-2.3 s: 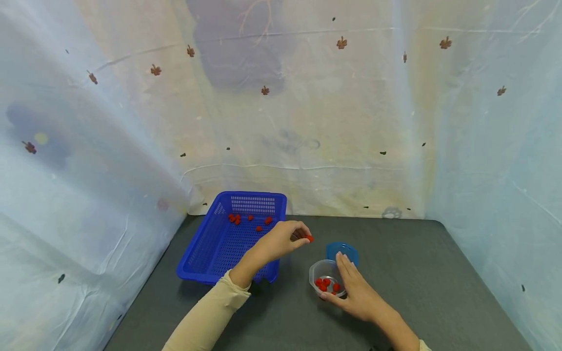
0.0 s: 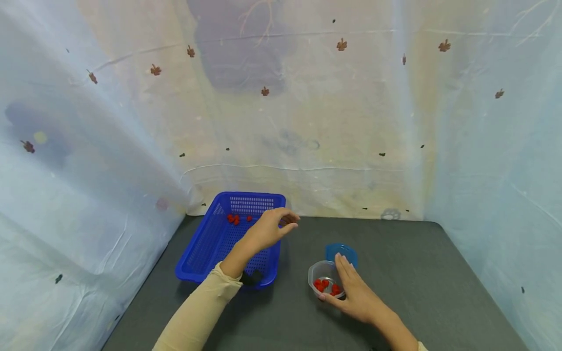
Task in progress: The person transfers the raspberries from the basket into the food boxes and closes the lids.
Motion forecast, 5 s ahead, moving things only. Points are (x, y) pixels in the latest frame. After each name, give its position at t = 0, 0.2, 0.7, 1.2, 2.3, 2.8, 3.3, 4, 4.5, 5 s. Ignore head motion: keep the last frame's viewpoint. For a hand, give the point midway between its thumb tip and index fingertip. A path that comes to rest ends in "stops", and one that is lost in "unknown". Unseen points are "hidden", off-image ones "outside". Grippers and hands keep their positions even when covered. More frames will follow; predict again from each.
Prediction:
red raspberry: (258, 230) (258, 230) (258, 230) (258, 230) (257, 230) (257, 231) (257, 229) (259, 225) (264, 219) (273, 221)
left hand: (295, 225) (287, 219) (271, 209) (263, 212) (253, 230) (254, 232) (253, 232) (255, 227) (261, 220) (269, 223)

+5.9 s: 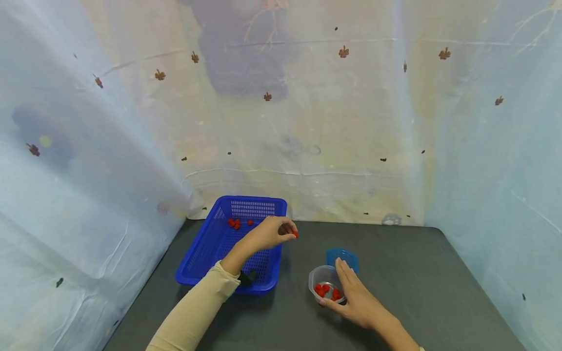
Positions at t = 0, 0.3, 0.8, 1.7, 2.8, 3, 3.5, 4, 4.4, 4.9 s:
red raspberry: (297, 235) (306, 244) (316, 258) hidden hidden hidden hidden hidden hidden hidden
left hand: (292, 238) (302, 247) (313, 262) (323, 275) (295, 227) (287, 220) (272, 215) (267, 219) (263, 224) (262, 228)

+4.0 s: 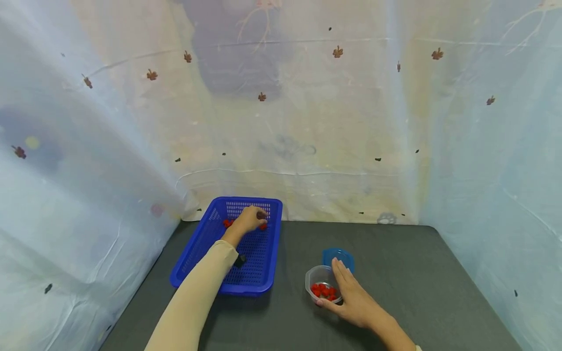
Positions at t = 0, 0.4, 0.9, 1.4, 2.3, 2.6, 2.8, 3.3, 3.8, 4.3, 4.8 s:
red raspberry: (263, 228) (263, 228) (263, 228) (263, 228) (263, 229) (263, 230) (263, 230) (266, 226) (271, 221) (281, 219) (300, 232)
left hand: (263, 220) (258, 225) (258, 229) (257, 230) (258, 231) (259, 232) (258, 232) (260, 226) (266, 222) (278, 222) (296, 236)

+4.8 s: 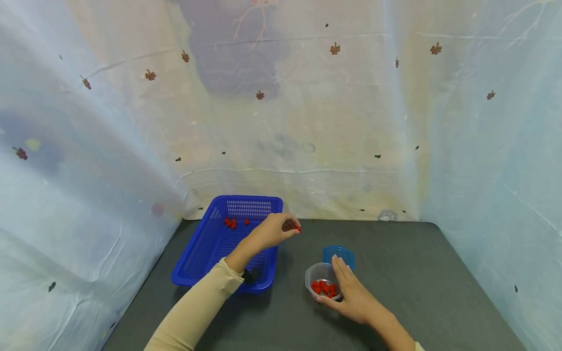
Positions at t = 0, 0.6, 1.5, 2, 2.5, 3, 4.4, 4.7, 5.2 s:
red raspberry: (299, 229) (320, 254) hidden hidden hidden hidden hidden hidden hidden
left hand: (296, 233) (316, 257) (323, 267) (312, 246) (291, 223) (276, 212) (262, 220) (262, 223) (262, 225)

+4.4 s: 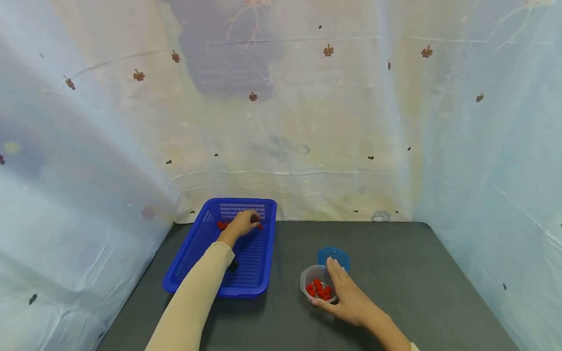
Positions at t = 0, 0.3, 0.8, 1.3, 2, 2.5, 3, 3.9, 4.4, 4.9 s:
red raspberry: (261, 226) (261, 226) (261, 226) (258, 229) (257, 230) (258, 229) (260, 219) (279, 227) (296, 239) (307, 257)
left hand: (256, 223) (256, 225) (256, 228) (254, 231) (254, 231) (253, 230) (255, 222) (276, 229) (293, 242) (304, 261)

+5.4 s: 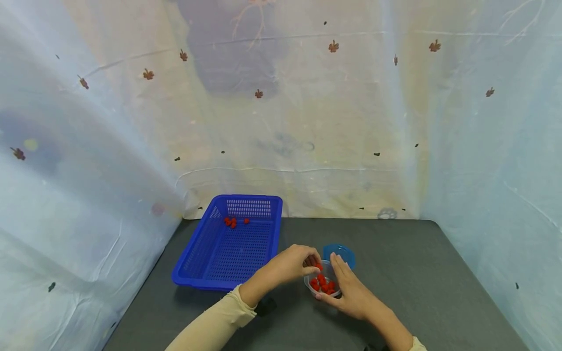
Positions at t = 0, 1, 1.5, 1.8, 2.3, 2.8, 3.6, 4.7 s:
left hand: (317, 271) (305, 248) (289, 222) (276, 213) (255, 212) (246, 213) (242, 221) (242, 225)

